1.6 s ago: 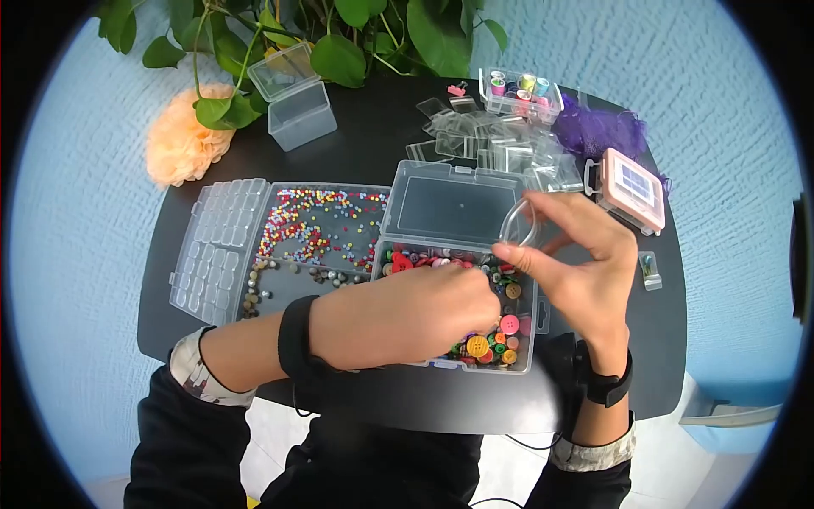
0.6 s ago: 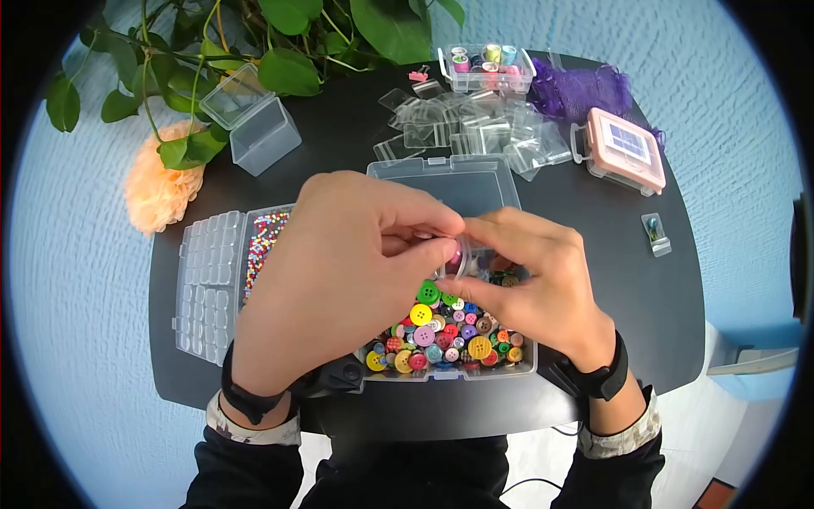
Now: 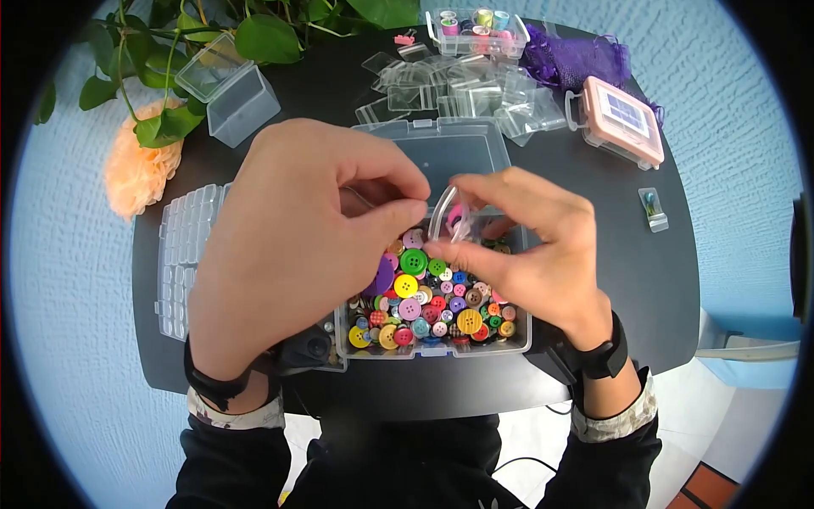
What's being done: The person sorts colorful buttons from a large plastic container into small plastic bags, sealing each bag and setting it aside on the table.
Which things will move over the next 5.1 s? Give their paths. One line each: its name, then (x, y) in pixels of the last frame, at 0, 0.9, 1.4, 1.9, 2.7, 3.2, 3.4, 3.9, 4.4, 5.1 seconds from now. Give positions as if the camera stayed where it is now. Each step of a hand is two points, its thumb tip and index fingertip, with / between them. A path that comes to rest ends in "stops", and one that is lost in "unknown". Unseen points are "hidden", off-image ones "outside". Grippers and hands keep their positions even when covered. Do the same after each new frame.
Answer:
small clear zip bag: (458, 220) (458, 219) (462, 221) (478, 227) (495, 215) (497, 204) (502, 202) (502, 179) (481, 201) (482, 208)
bunch of pink and mixed buttons: (455, 219) (461, 223) (450, 226) (442, 211) (471, 209) (490, 207) (493, 200) (503, 182) (478, 221) (478, 227)
left hand: (406, 216)/(409, 194) (396, 250)/(412, 217) (439, 218)/(434, 202) (446, 219)/(430, 201) (451, 226)/(448, 204) (447, 210)/(455, 191) (449, 225)/(464, 202) (463, 209)/(464, 185) (452, 198)/(445, 190) (454, 195)/(447, 188)
right hand: (444, 245)/(456, 187) (457, 244)/(471, 193) (453, 245)/(464, 195) (448, 253)/(453, 201) (463, 231)/(477, 171) (468, 220)/(485, 164) (465, 217)/(485, 156) (469, 212)/(496, 150) (494, 197)/(491, 167) (493, 195)/(488, 178)

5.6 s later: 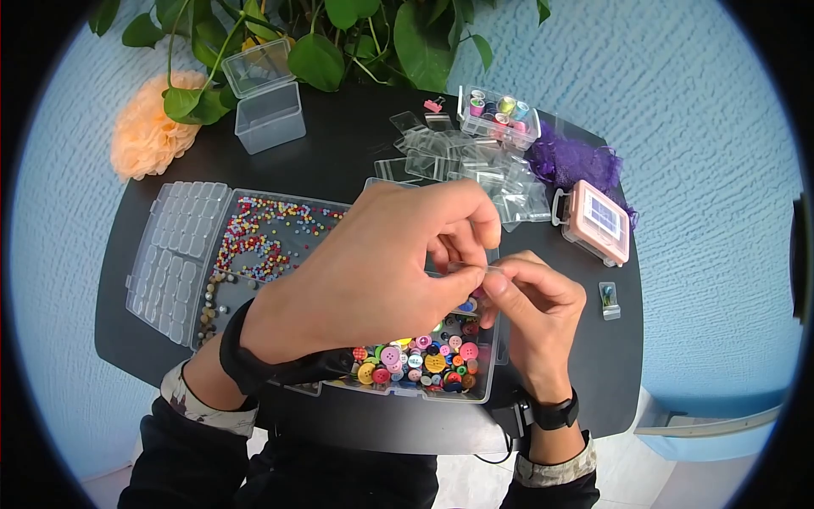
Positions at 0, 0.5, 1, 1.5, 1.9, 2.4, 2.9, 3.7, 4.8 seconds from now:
small clear zip bag: (476, 294) (474, 300) (469, 310) (463, 304) (583, 309) (594, 291) stops
small clear zip bag: hidden hidden hidden hidden hidden hidden (517, 199) (559, 151) (480, 271)
bunch of pink and mixed buttons: (471, 304) (471, 306) (463, 317) (462, 310) (583, 312) (592, 293) stops
left hand: (476, 281)/(479, 248) (480, 277)/(485, 235) (466, 290)/(468, 285) (459, 291)/(459, 286) (463, 287)/(463, 279) (394, 246)/(397, 237) (360, 203)/(359, 200) (375, 201)/(373, 191) (467, 270)/(469, 259)
right hand: (484, 281)/(486, 268) (495, 283)/(493, 277) (474, 295)/(479, 290) (479, 289)/(482, 293) (605, 317)/(593, 317) (611, 338)/(611, 330) (521, 186)/(528, 189) (560, 158)/(554, 156) (498, 271)/(499, 259)

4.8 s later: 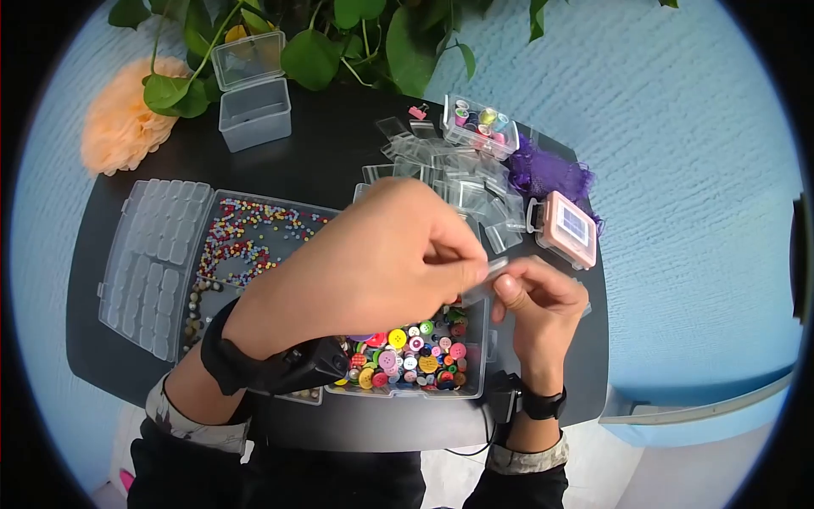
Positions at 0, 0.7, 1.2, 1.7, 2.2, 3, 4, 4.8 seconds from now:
small clear zip bag: (485, 280) (486, 277) (485, 279) (488, 285) (482, 286) (477, 289) (473, 280) (456, 291)
left hand: (482, 282)/(478, 270) (470, 276)/(479, 265) (461, 284)/(453, 286) (462, 293)/(464, 290) (467, 288)/(481, 275) (458, 268)/(474, 249) (459, 284)/(452, 269) (446, 293)/(453, 261)
right hand: (496, 279)/(496, 268) (477, 280)/(481, 263) (477, 275)/(478, 268) (484, 282)/(485, 278) (478, 282)/(477, 278) (480, 280)/(478, 275) (460, 298)/(477, 256) (450, 306)/(459, 272)

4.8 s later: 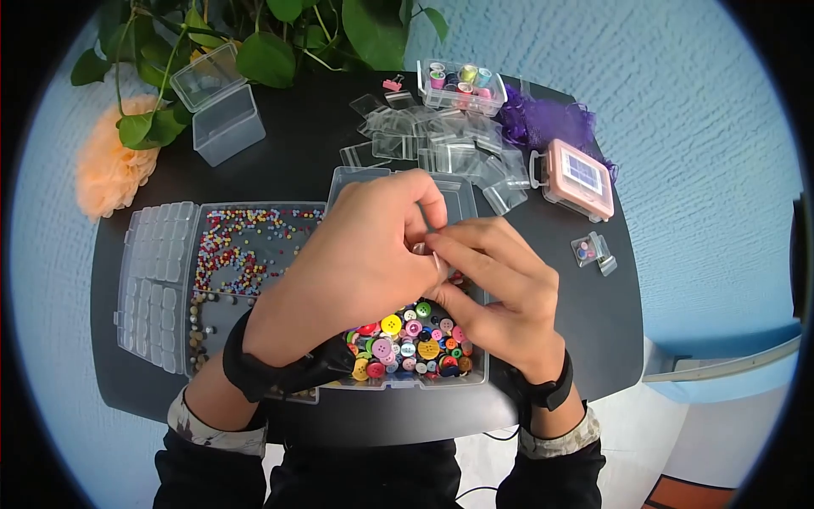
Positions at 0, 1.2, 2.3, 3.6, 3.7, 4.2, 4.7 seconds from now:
small clear zip bag: (439, 265) (452, 249) (468, 254) (467, 242) stops
left hand: (430, 268)/(432, 232) (448, 262)/(445, 224) (398, 366)/(422, 341) (398, 371)/(442, 344) (402, 367)/(433, 348) (386, 354)/(395, 342) (408, 366)/(445, 343)
right hand: (437, 282)/(433, 243) (445, 284)/(436, 223) (443, 286)/(459, 224) (452, 267)/(468, 220) stops

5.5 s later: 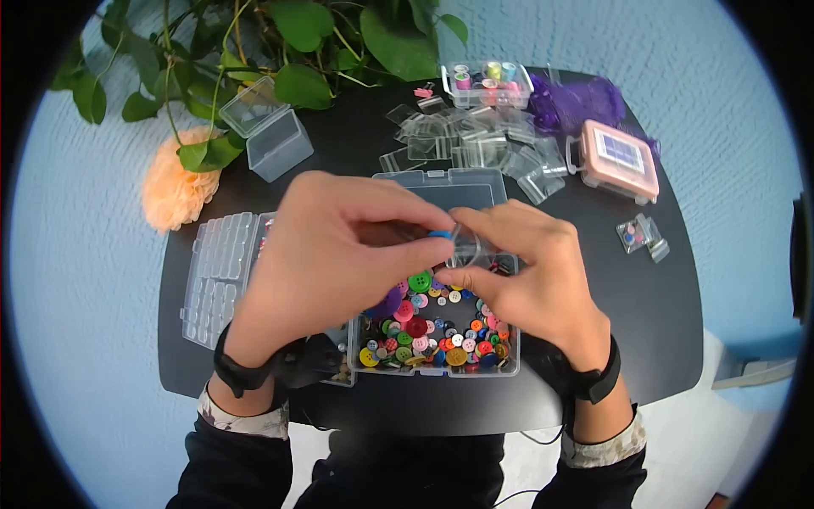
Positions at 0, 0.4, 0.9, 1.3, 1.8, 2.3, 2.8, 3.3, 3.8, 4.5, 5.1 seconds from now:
small clear zip bag: (468, 249) (469, 261) (462, 268) (461, 251) (485, 226) (470, 244) (460, 263) (462, 263) (461, 251) (463, 248) (471, 237)
bunch of blue and mixed buttons: (439, 235) (444, 248) (428, 268) (464, 252) hidden hidden hidden hidden hidden hidden hidden
bunch of yellow, navy and pink buttons: hidden hidden hidden hidden hidden (433, 310) (427, 259) (436, 253) (460, 255) (466, 252) (472, 239)
left hand: (433, 250)/(438, 230) (433, 263)/(445, 236) (417, 254)/(434, 240) (421, 268)/(423, 258) (445, 355)/(482, 345) (423, 324)/(433, 309) (425, 273)/(423, 252) (435, 265)/(438, 244) (422, 249)/(428, 228) (426, 230)/(432, 203) (438, 253)/(457, 240)
right hand: (453, 280)/(457, 223) (438, 291)/(443, 229) (440, 290)/(446, 247) (437, 284)/(446, 220) (455, 252)/(474, 193) (450, 270)/(464, 216) (437, 293)/(444, 239) (435, 289)/(441, 236) (434, 279)/(449, 221) (435, 277)/(453, 219) (442, 264)/(459, 210)

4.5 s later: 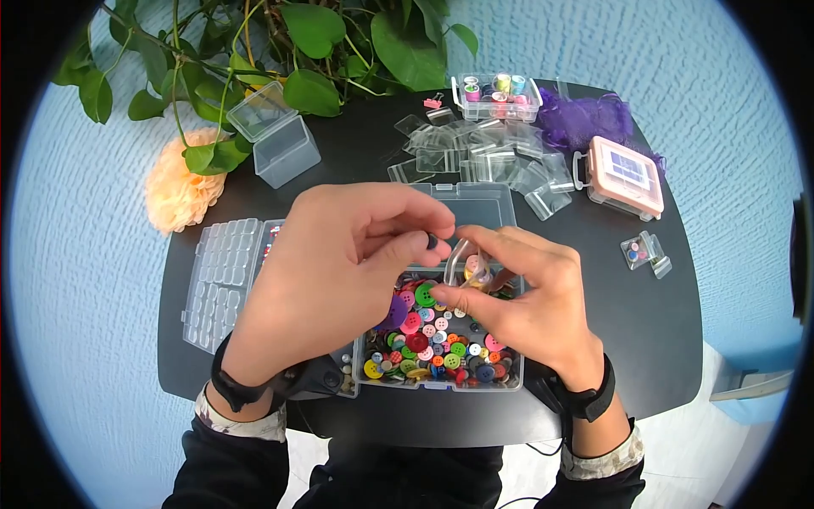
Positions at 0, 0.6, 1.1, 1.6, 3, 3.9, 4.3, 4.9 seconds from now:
small clear zip bag: (472, 266) (480, 254) (489, 238) (470, 231) (465, 262) (471, 259) (467, 253) (469, 260)
left hand: (437, 249)/(444, 221) (448, 271)/(466, 258) (468, 276)/(479, 246) (443, 244)/(442, 226) (460, 250)/(458, 236) (465, 264)/(447, 254) (467, 257)/(463, 227) (458, 248)/(459, 189)
right hand: (443, 293)/(463, 237) (450, 281)/(469, 228) (473, 266)/(476, 204) (464, 256)/(473, 204) (484, 247)/(482, 234) (481, 250)/(478, 240) (492, 253)/(486, 241) (494, 249)/(490, 242)

